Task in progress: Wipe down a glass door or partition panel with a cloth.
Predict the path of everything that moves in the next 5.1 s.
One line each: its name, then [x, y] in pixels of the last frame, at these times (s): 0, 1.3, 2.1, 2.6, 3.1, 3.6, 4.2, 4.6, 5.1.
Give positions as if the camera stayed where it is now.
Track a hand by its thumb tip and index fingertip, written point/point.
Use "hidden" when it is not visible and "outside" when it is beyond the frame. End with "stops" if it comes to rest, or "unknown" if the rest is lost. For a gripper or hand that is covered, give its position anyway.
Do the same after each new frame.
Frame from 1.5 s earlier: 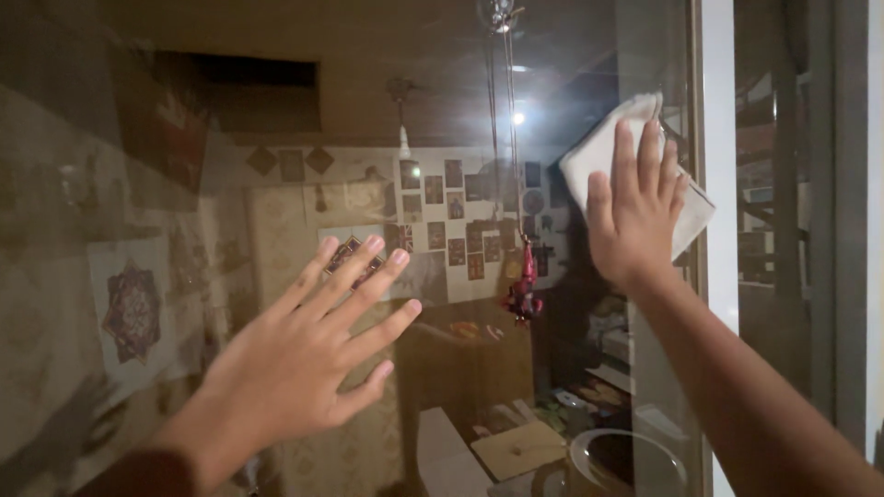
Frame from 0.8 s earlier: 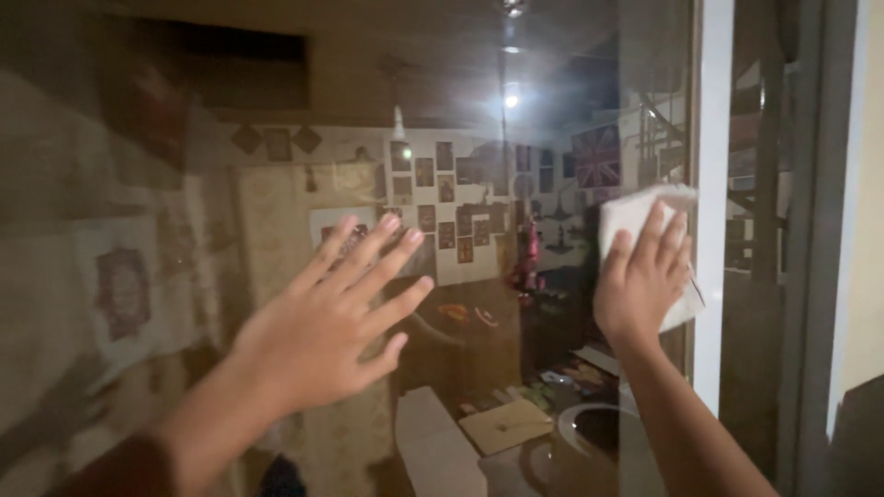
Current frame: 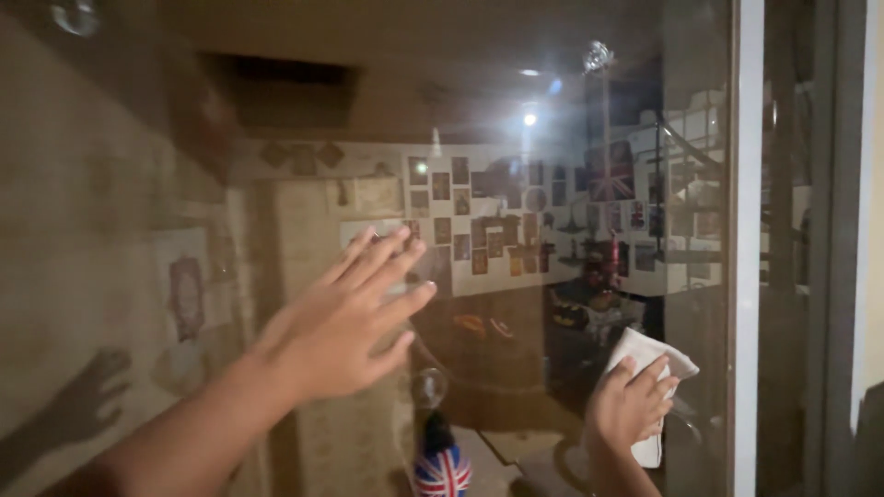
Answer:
white cleaning cloth: [645, 387] [425, 238] [241, 332] [269, 391] [322, 486] outside outside outside outside
left hand: [411, 338]/[428, 284] [9, 384]/[33, 304] [107, 463]/[131, 381] outside/[183, 454] outside outside outside outside outside
right hand: [627, 359]/[665, 356] [376, 201]/[444, 176] [159, 376]/[181, 286] [194, 459]/[199, 373] outside/[276, 455] outside outside outside outside

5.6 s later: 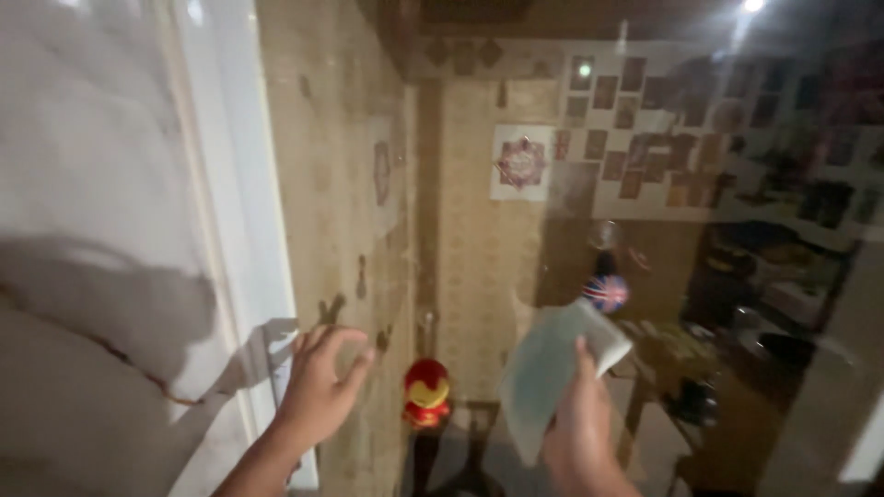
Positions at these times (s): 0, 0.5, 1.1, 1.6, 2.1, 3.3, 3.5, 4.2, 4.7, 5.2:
white cleaning cloth: [555, 376] [487, 221] [399, 298] [387, 198] [384, 195] [386, 241] [396, 143] [412, 167] [374, 309] [459, 172]
left hand: [369, 355]/[360, 337] [287, 321]/[288, 321] [288, 310]/[277, 278] [297, 311]/[277, 279] [296, 312]/[279, 277] [306, 320]/[282, 283] [307, 316]/[282, 280] stops
right hand: [582, 342]/[558, 338] [449, 224]/[468, 182] [359, 332]/[356, 279] [351, 225]/[329, 181] [361, 229]/[325, 185] [392, 292]/[336, 231] [374, 182]/[346, 120] [388, 204]/[366, 147] [371, 345]/[334, 293] [440, 205]/[423, 143]

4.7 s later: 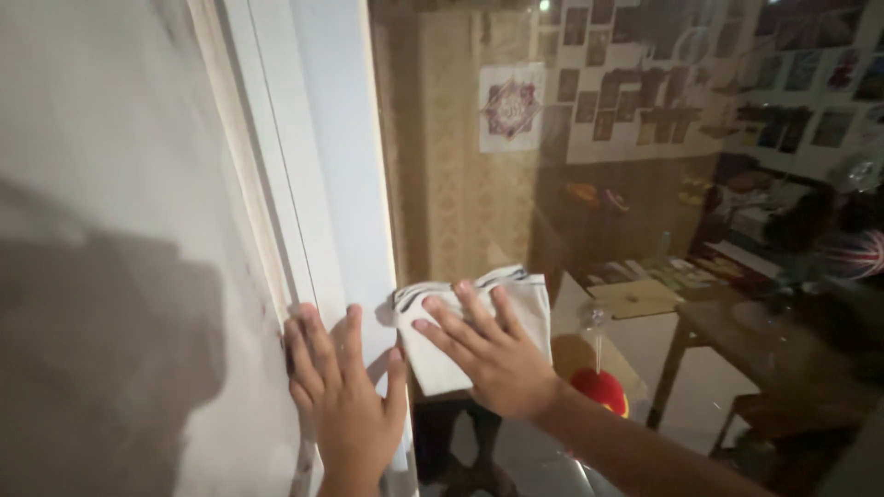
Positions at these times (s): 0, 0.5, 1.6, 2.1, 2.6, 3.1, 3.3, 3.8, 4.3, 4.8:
white cleaning cloth: [474, 329] [590, 126] [587, 88] [543, 185] [528, 222] [611, 64] [562, 199] [593, 14] [541, 170] [541, 187]
left hand: [397, 354]/[352, 309] [392, 350]/[346, 311] [430, 239]/[404, 173] stops
right hand: [470, 374]/[424, 318] [547, 176]/[546, 86] [512, 129]/[528, 51] [484, 242]/[487, 156] [475, 259]/[494, 185] [539, 89]/[609, 12] [502, 232]/[540, 166] [524, 47]/outside [504, 228]/[478, 167] [494, 228]/[486, 168]

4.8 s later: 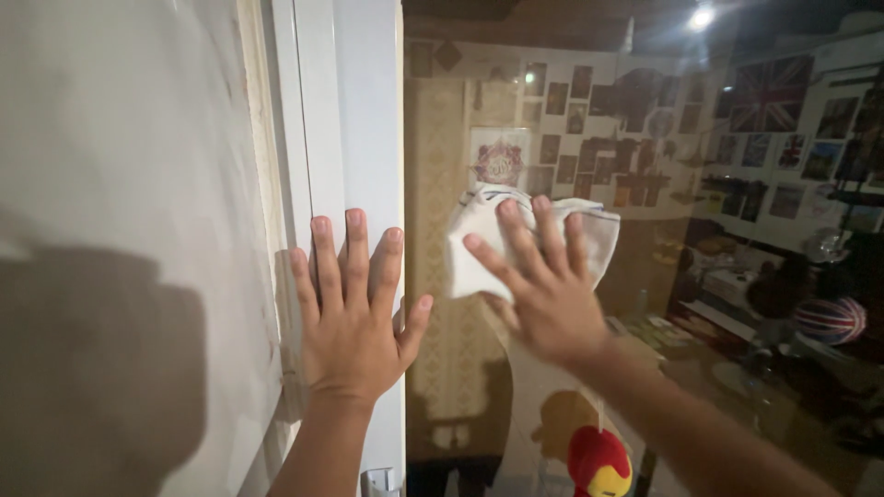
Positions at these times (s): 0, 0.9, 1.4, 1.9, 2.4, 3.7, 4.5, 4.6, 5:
white cleaning cloth: [530, 244] [712, 169] [526, 257] [669, 145] [500, 213] [544, 21] [617, 42] [618, 16] [498, 159]
right hand: [482, 283]/[476, 224] [655, 183]/[691, 134] [489, 298]/[480, 238] [624, 135]/[682, 97] [468, 275]/[435, 208] [476, 43]/outside [563, 42]/outside [552, 5]/outside [455, 220]/[438, 154]

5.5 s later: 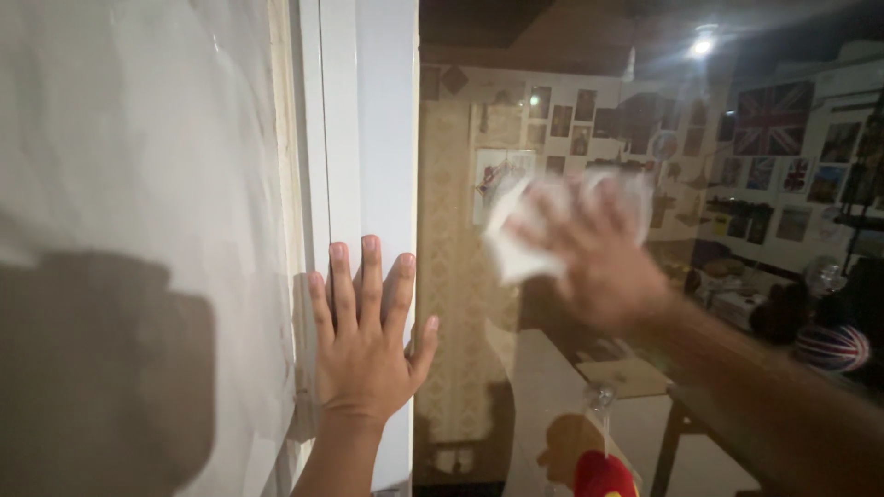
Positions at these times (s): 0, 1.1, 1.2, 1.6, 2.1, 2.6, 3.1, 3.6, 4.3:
white cleaning cloth: [569, 224] [618, 211] [658, 209] [669, 216] [539, 252] [686, 246] [619, 212] [530, 244] [596, 218]
left hand: [431, 318]/[405, 252] [430, 315]/[406, 251] [429, 315]/[405, 251] [431, 314]/[407, 249] [428, 321]/[405, 256] [427, 322]/[402, 258] [425, 323]/[401, 261] [422, 322]/[395, 260] [413, 327]/[390, 265]
right hand: [567, 265]/[506, 228] [564, 243]/[576, 193] [606, 225]/[631, 180] [625, 208]/[670, 175] [502, 298]/[487, 241] [646, 229]/[692, 203] [579, 245]/[574, 188] [494, 259]/[501, 209] [526, 237]/[566, 183]

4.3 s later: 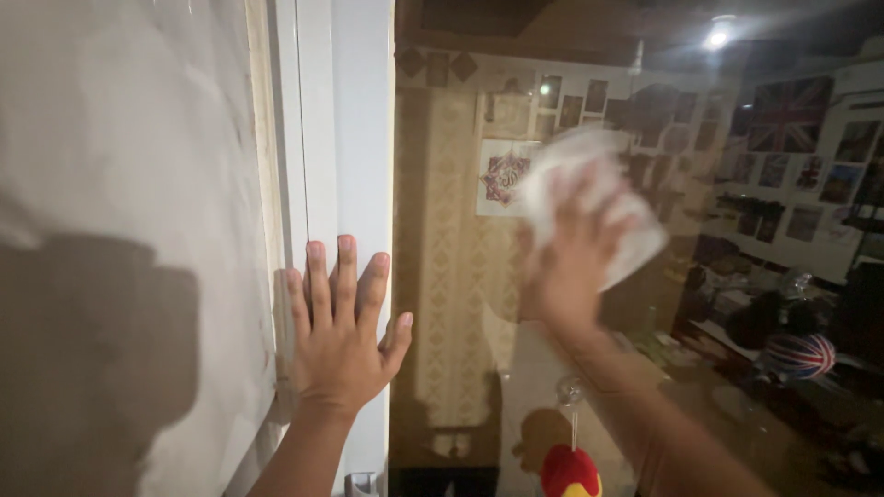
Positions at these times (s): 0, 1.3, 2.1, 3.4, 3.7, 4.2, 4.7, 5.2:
white cleaning cloth: [591, 207] [598, 195] [804, 172] [712, 152] [829, 136] [761, 70] [860, 113] [720, 67]
left hand: [403, 313]/[380, 251] [442, 296]/[413, 240] [572, 213]/[584, 143] [570, 214]/[581, 144] [573, 215]/[585, 145] [568, 216]/[579, 147] stops
right hand: [520, 225]/[561, 170] [552, 244]/[545, 182] [746, 166]/[799, 120] [646, 194]/[663, 132] [769, 165]/[781, 108] [696, 92]/[725, 29] [795, 149]/[803, 91] [662, 101]/[686, 32]

